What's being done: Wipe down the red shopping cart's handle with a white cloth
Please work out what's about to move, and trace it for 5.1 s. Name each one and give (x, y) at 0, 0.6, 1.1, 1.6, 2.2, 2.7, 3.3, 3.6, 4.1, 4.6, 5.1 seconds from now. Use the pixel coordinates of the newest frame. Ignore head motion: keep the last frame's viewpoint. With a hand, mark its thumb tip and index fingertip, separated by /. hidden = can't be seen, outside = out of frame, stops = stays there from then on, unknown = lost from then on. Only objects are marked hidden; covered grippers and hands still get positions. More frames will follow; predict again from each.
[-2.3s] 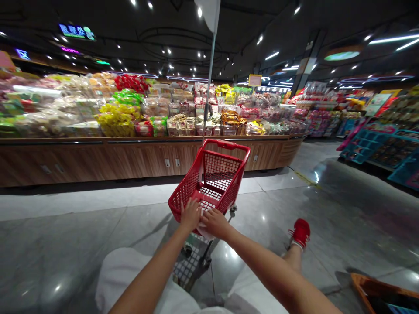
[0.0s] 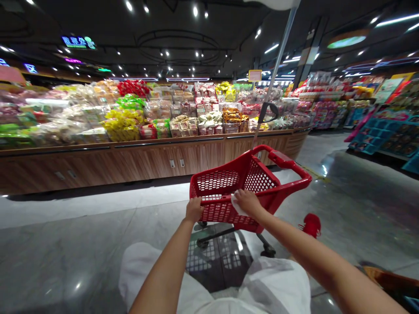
small red shopping cart with white flag: (238, 194) (232, 196) (234, 193) (227, 195) (229, 196) (222, 190) (220, 185) (217, 185) (205, 188) (195, 188) (196, 185)
white cloth: (238, 206) (263, 199) (212, 212) (245, 200) (233, 206) (249, 189) (268, 183) (269, 188) (237, 175) (221, 179) (227, 174)
right hand: (234, 200)/(236, 198) (258, 195)/(256, 190) (212, 205)/(210, 202) (241, 196)/(239, 193) (230, 201)/(230, 197) (249, 188)/(245, 183) (267, 182)/(259, 177) (263, 178)/(256, 179) (240, 172)/(235, 174) (215, 173)/(211, 172) (221, 168)/(220, 170)

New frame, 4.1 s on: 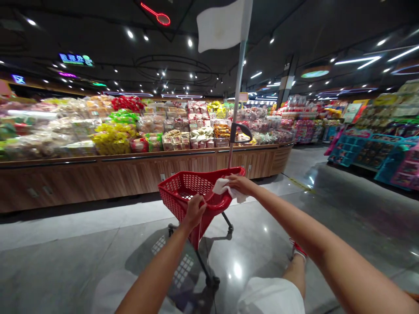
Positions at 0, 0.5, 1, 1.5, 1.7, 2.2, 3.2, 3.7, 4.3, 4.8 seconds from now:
small red shopping cart with white flag: (196, 202) (185, 202) (187, 199) (191, 199) (192, 199) (193, 198) (191, 198) (195, 200) (199, 201) (206, 202)
white cloth: (227, 188) (211, 192) (218, 187) (206, 186) (207, 185) (207, 184) (216, 188) (205, 201) (208, 209) (200, 209)
left hand: (205, 203)/(203, 207) (206, 199)/(195, 198) (208, 200)/(195, 196) (198, 196)/(193, 198) (198, 196)/(194, 198) (193, 195)/(191, 196) (171, 193)/(174, 189) (193, 192)/(193, 189) (201, 213)/(197, 206) (189, 213)/(185, 205)
right hand: (229, 185)/(225, 187) (206, 187)/(201, 185) (212, 181)/(211, 184) (201, 194)/(194, 189) (208, 183)/(205, 186) (206, 185)/(203, 185) (216, 190)/(211, 189) (207, 209)/(200, 205) (204, 198)/(199, 198) (201, 207)/(197, 200)

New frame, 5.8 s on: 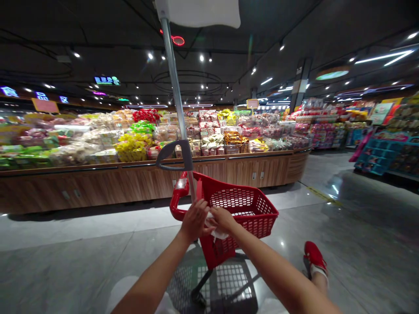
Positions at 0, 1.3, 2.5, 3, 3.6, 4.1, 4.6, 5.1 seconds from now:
white cloth: (215, 225) (230, 234) (218, 234) (234, 233) (253, 233) (237, 231) (218, 227) (260, 236)
left hand: (213, 225)/(207, 206) (200, 211)/(200, 217) (200, 212)/(198, 218) (201, 208)/(201, 213) (203, 207)/(201, 212) (209, 210)/(205, 214) (207, 208)/(203, 211) (206, 207)/(204, 209)
right hand: (207, 219)/(208, 216) (225, 226)/(223, 222) (215, 225)/(215, 223) (230, 223)/(230, 221) (249, 224)/(249, 223) (236, 223)/(236, 222) (217, 218)/(217, 216) (252, 223)/(253, 226)

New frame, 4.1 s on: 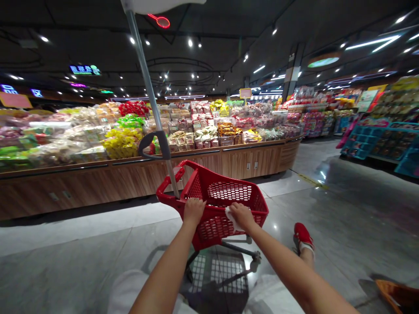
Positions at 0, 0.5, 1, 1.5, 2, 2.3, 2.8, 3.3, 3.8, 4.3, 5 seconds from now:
small red shopping cart with white flag: (217, 206) (216, 203) (214, 203) (212, 199) (204, 196) (204, 199) (203, 199) (203, 198) (201, 199) stops
white cloth: (232, 219) (214, 217) (254, 221) (243, 221) (235, 234) (231, 231) (227, 237) (237, 232) (227, 228) (224, 227) (226, 223)
left hand: (204, 201)/(201, 205) (202, 199)/(199, 202) (202, 199)/(200, 201) (224, 207)/(222, 209) (225, 207)/(224, 210) (211, 211)/(212, 215) (208, 214)/(211, 208) (214, 214)/(218, 212) (205, 213)/(209, 209) (213, 220)/(209, 213) (208, 242)/(209, 225)
right hand: (231, 211)/(231, 210) (213, 208)/(213, 206) (247, 211)/(247, 213) (241, 214)/(241, 214) (232, 222)/(231, 221) (230, 228)/(225, 223) (221, 232)/(215, 227) (229, 217)/(226, 216) (226, 231)/(225, 225) (223, 227)/(222, 222) (223, 225)/(222, 221)

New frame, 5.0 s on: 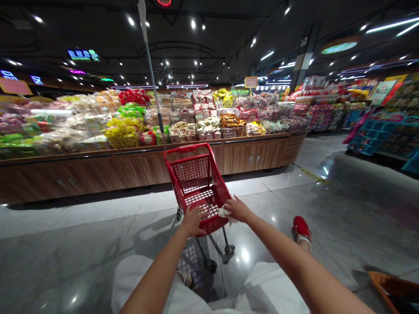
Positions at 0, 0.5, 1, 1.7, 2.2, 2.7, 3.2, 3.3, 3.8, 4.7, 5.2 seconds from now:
small red shopping cart with white flag: (199, 191) (200, 192) (200, 193) (200, 194) (201, 194) (203, 193) (204, 192) (205, 192) (207, 190) (213, 192) (214, 191)
white cloth: (226, 215) (219, 220) (219, 224) (216, 230) (213, 225) (216, 227) (219, 228) (218, 225) (221, 223) (236, 214) (211, 219)
left hand: (207, 232)/(209, 216) (207, 230)/(207, 224) (206, 231)/(206, 225) (205, 230)/(205, 225) (210, 230)/(207, 225) (213, 229)/(211, 223) (213, 226)/(211, 222) (214, 227)/(212, 222) (214, 225)/(213, 220) (207, 227)/(207, 223) (189, 213)/(192, 207)
right hand: (223, 217)/(222, 212) (220, 219)/(218, 215) (216, 217)/(209, 213) (208, 227)/(206, 220) (212, 228)/(208, 220) (212, 227)/(209, 219) (215, 223)/(214, 217) (214, 223)/(212, 218) (217, 221)/(216, 215) (238, 218)/(232, 213) (218, 220)/(208, 217)

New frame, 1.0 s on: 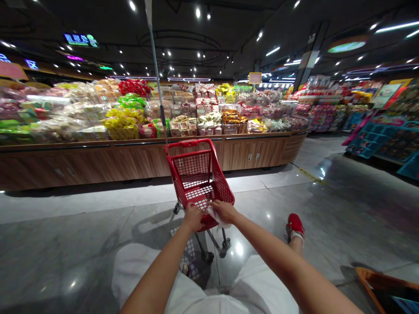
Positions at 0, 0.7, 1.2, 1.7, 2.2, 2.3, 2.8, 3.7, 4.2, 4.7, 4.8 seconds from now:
small red shopping cart with white flag: (200, 187) (200, 188) (201, 188) (202, 187) (203, 187) (204, 186) (206, 184) (212, 186) (213, 186) (224, 186) (227, 187)
white cloth: (217, 217) (214, 223) (211, 218) (214, 220) (217, 221) (216, 219) (219, 216) (233, 209) (210, 213) (224, 202) (235, 198)
left hand: (204, 224)/(204, 218) (203, 223)/(203, 218) (208, 223)/(206, 218) (211, 222)/(209, 217) (211, 220)/(209, 215) (211, 220)/(210, 215) (212, 219)/(211, 214) (205, 220)/(205, 216) (188, 206)/(190, 201) (225, 212)/(221, 208) (222, 212)/(218, 209)
right hand: (214, 211)/(208, 206) (206, 220)/(205, 214) (210, 221)/(206, 214) (210, 220)/(207, 212) (213, 216)/(212, 211) (212, 217)/(211, 212) (215, 215)/(214, 209) (236, 212)/(230, 208) (216, 213)/(206, 211) (227, 204)/(220, 199) (234, 199)/(230, 194)

